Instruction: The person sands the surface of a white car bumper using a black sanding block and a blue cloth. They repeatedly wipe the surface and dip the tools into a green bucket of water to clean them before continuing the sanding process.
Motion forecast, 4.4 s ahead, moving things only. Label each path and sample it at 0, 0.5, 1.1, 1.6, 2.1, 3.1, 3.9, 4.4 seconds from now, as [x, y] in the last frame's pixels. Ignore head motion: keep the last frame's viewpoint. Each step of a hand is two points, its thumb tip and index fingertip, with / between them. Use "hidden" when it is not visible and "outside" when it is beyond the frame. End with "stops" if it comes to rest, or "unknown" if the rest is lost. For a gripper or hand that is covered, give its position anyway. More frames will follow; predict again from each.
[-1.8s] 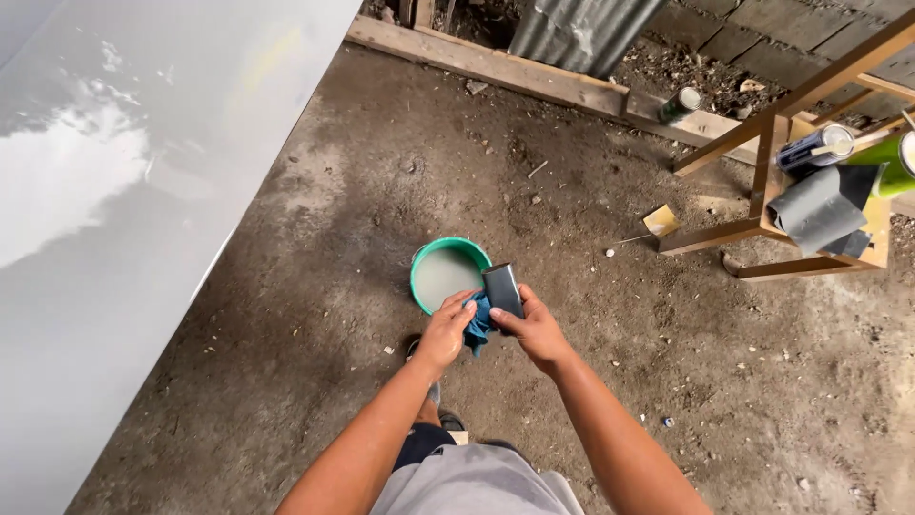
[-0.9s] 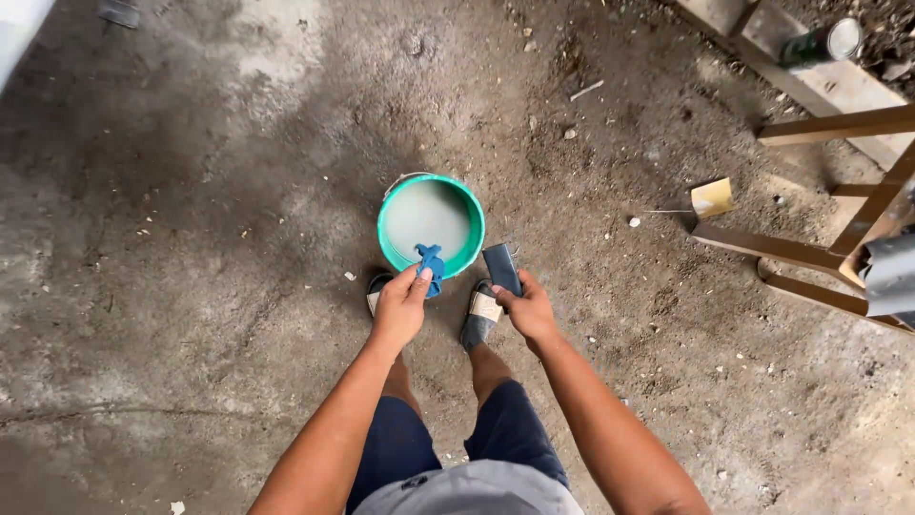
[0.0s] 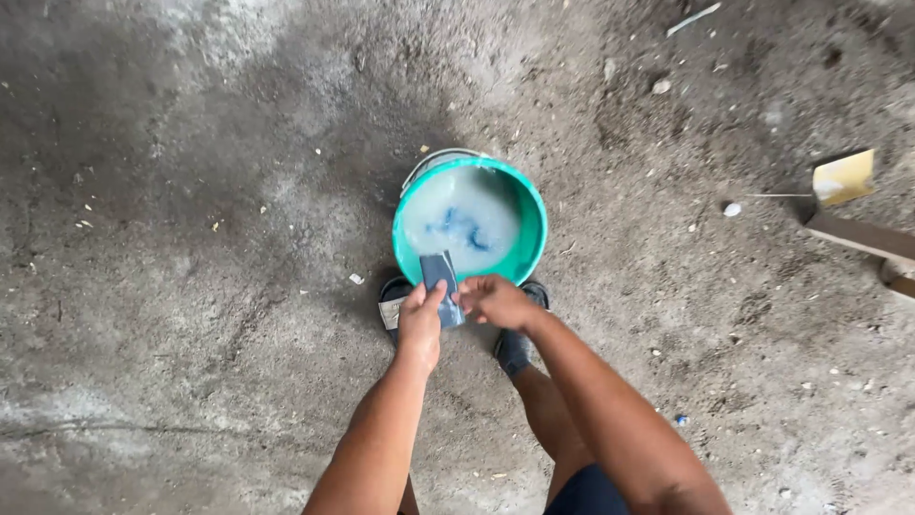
black sanding block: [442, 288] [440, 258] [461, 253] [444, 260] [472, 237] [531, 368] hidden hidden
blue cloth: [460, 229] [489, 238] [481, 240] [507, 213] [482, 261] outside hidden hidden
left hand: [441, 284]/[448, 280] [444, 257]/[446, 246] [469, 259]/[474, 251] [448, 262]/[453, 258] [465, 260]/[472, 248] [531, 376]/[534, 356] unknown
right hand: [454, 295]/[453, 299] [473, 262]/[474, 231] [488, 234]/[499, 230] [488, 247]/[490, 228] [493, 246]/[504, 243] [576, 436]/[579, 391] unknown

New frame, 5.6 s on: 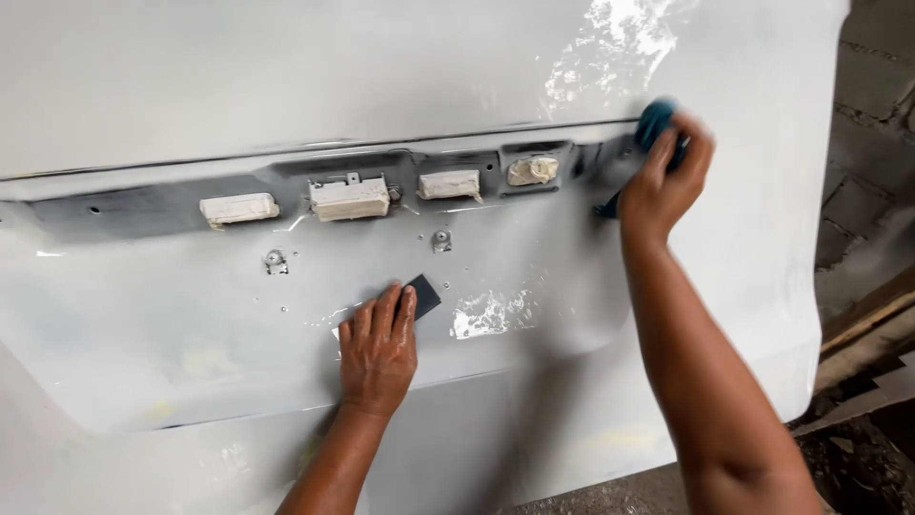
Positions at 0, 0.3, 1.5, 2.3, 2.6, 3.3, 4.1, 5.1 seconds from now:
black sanding block: [405, 306] [417, 314] [180, 262] [211, 275] [221, 279] [258, 373] [211, 392] [216, 364]
blue cloth: [655, 139] [424, 58] [304, 74] [50, 158] [368, 67] [111, 313] [368, 359] [500, 289]
left hand: [405, 320]/[406, 289] [414, 331]/[414, 299] [189, 274]/[185, 242] [218, 290]/[208, 266] [225, 296]/[215, 264] [252, 385]/[257, 361] [225, 408]/[227, 382] [293, 362]/[255, 341]
right hand: [656, 132]/[655, 120] [370, 98]/[395, 37] [267, 134]/[258, 69] [54, 224]/[5, 172] [324, 97]/[321, 37] [130, 354]/[74, 346] [382, 373]/[353, 360] [485, 319]/[485, 293]

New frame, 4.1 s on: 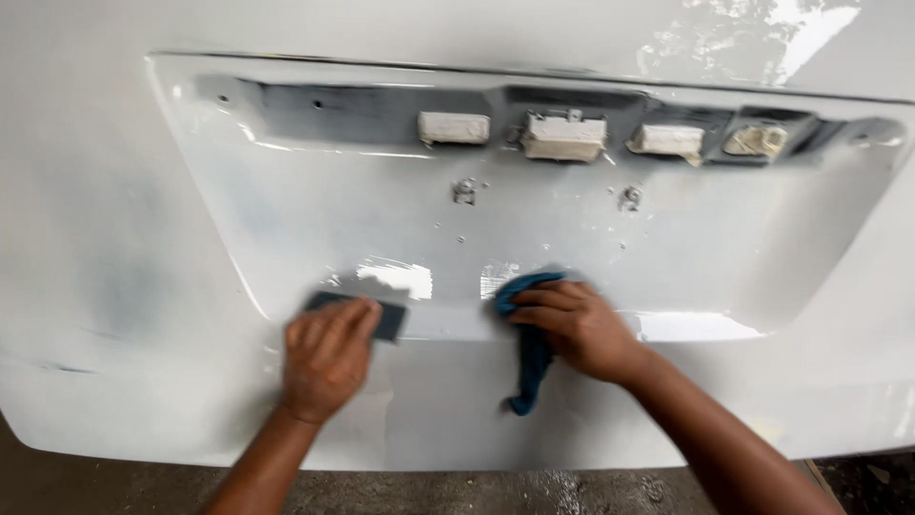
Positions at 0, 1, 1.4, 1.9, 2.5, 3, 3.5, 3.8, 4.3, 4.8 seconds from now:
black sanding block: [357, 316] [366, 288] [597, 290] [356, 288] [333, 328] [359, 320] [478, 313] [370, 260] [369, 223] [447, 204]
blue cloth: [530, 318] [681, 273] [676, 277] [611, 281] [598, 318] [599, 277] [608, 287] [614, 287] [595, 251] [548, 189]
left hand: [368, 336]/[377, 310] [441, 303]/[399, 271] [633, 343]/[610, 287] [400, 306]/[372, 279] [397, 355]/[363, 317] [425, 347]/[372, 315] [507, 351]/[468, 298] [458, 275]/[397, 240] [455, 254]/[393, 215] [464, 253]/[430, 180]
right hand: [542, 336]/[516, 316] [655, 301]/[662, 274] [651, 302]/[659, 276] [558, 328]/[592, 281] [550, 369]/[550, 331] [563, 317]/[566, 278] [577, 314]/[580, 281] [575, 317]/[583, 281] [552, 287]/[561, 238] [490, 218]/[509, 162]

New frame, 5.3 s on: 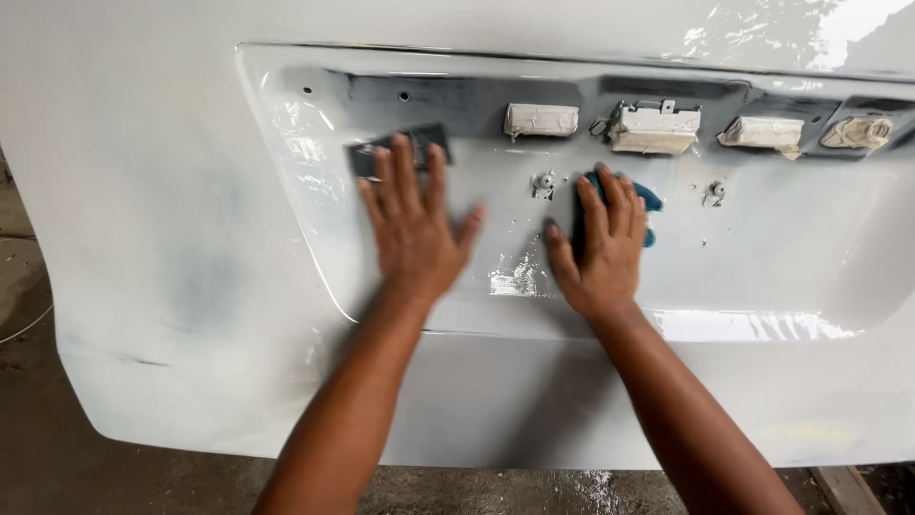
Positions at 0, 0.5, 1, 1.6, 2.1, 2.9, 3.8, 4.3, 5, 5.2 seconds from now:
black sanding block: [399, 152] [488, 225] [410, 207] [485, 256] [358, 234] [331, 207] [395, 235] [486, 258] [563, 191] [593, 179]
blue cloth: [618, 205] [579, 197] [577, 202] [584, 229] [512, 255] [425, 222] [521, 288] [636, 239] [664, 219] [671, 217]
left hand: [492, 218]/[454, 154] [514, 284]/[481, 206] [477, 280]/[438, 208] [517, 303]/[459, 234] [432, 300]/[397, 235] [383, 280]/[359, 214] [441, 313]/[416, 244] [515, 340]/[487, 257] [611, 266]/[583, 202] [623, 241]/[598, 180]
right hand: [553, 229]/[576, 179] [557, 220]/[566, 179] [557, 223]/[565, 183] [560, 263]/[559, 212] [512, 277]/[488, 248] [412, 266]/[396, 222] [514, 312]/[505, 280] [618, 246]/[631, 213] [656, 225]/[665, 197] [664, 222]/[673, 197]

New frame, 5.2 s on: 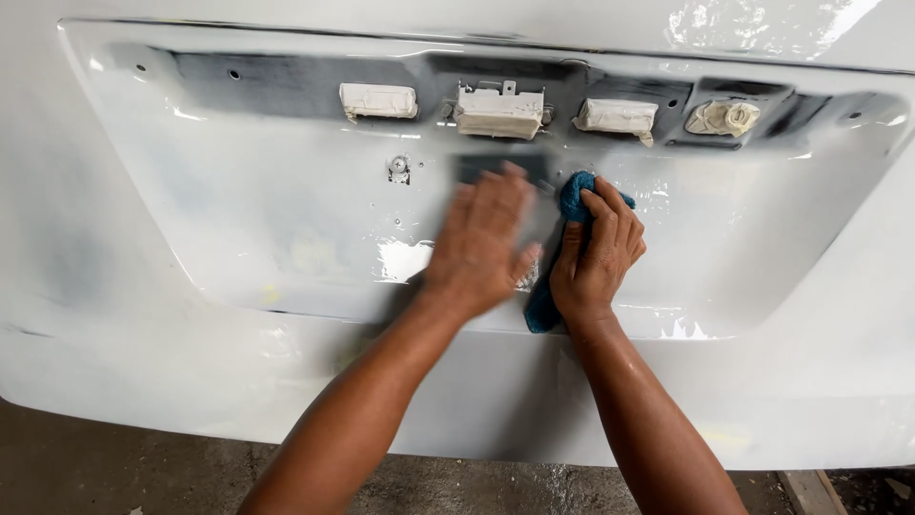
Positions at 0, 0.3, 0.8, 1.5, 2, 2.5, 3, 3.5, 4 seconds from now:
black sanding block: [500, 170] [534, 170] [485, 183] [516, 273] [453, 257] [486, 186] [486, 156] [526, 203] [513, 177]
blue cloth: [580, 212] [586, 207] [589, 209] [588, 203] [588, 203] [592, 215] [600, 214] [606, 216] [612, 213]
left hand: [531, 236]/[507, 171] [542, 224]/[525, 163] [524, 251]/[502, 189] [518, 316]/[483, 253] [494, 315]/[459, 252] [533, 257]/[513, 200] [556, 252]/[543, 191] [554, 251]/[545, 191] [551, 257]/[558, 205]
right hand: [574, 217]/[582, 190] [580, 216]/[586, 190] [584, 217]/[591, 188] [583, 210]/[591, 188] [583, 210]/[589, 185] [605, 209]/[605, 188] [623, 211]/[624, 189] [628, 210]/[627, 189] [631, 212]/[630, 189]

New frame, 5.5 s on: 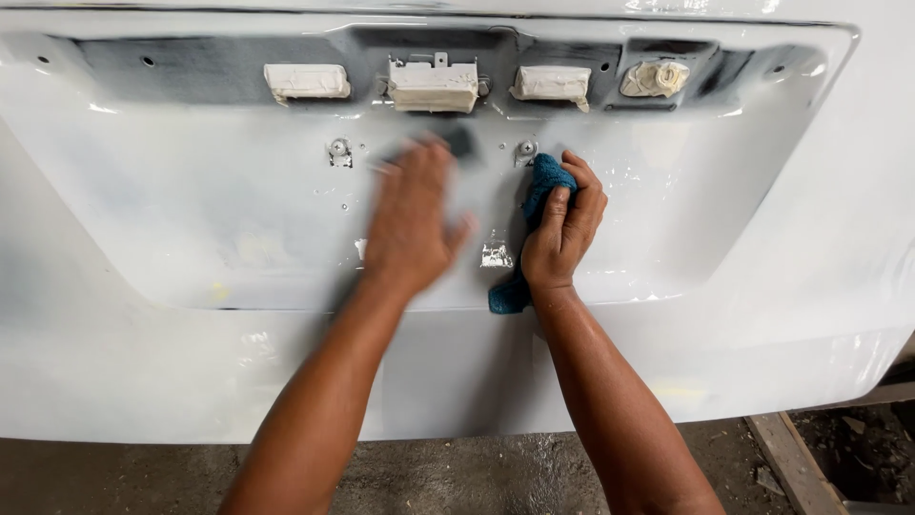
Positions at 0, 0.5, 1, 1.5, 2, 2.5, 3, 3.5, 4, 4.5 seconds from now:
black sanding block: [427, 150] [466, 241] [303, 230] [296, 245] [290, 243] [499, 259] [509, 217] [574, 245] [548, 142] [591, 149]
blue cloth: [545, 193] [544, 195] [637, 191] [415, 227] [661, 216] [647, 206] [663, 143] [682, 133] [727, 113] [723, 116]
left hand: [494, 243]/[468, 171] [496, 292]/[463, 217] [366, 291]/[318, 230] [343, 293]/[313, 240] [346, 291]/[311, 237] [542, 315]/[510, 253] [555, 269]/[514, 213] [592, 293]/[561, 222] [621, 203]/[595, 146] [661, 205]/[612, 150]
right hand: [564, 187]/[562, 168] [562, 185]/[559, 166] [618, 187]/[635, 159] [412, 263]/[409, 203] [612, 215]/[687, 189] [607, 223]/[667, 177] [645, 169]/[652, 110] [682, 156]/[683, 103] [721, 138]/[714, 109] [723, 146]/[716, 116]

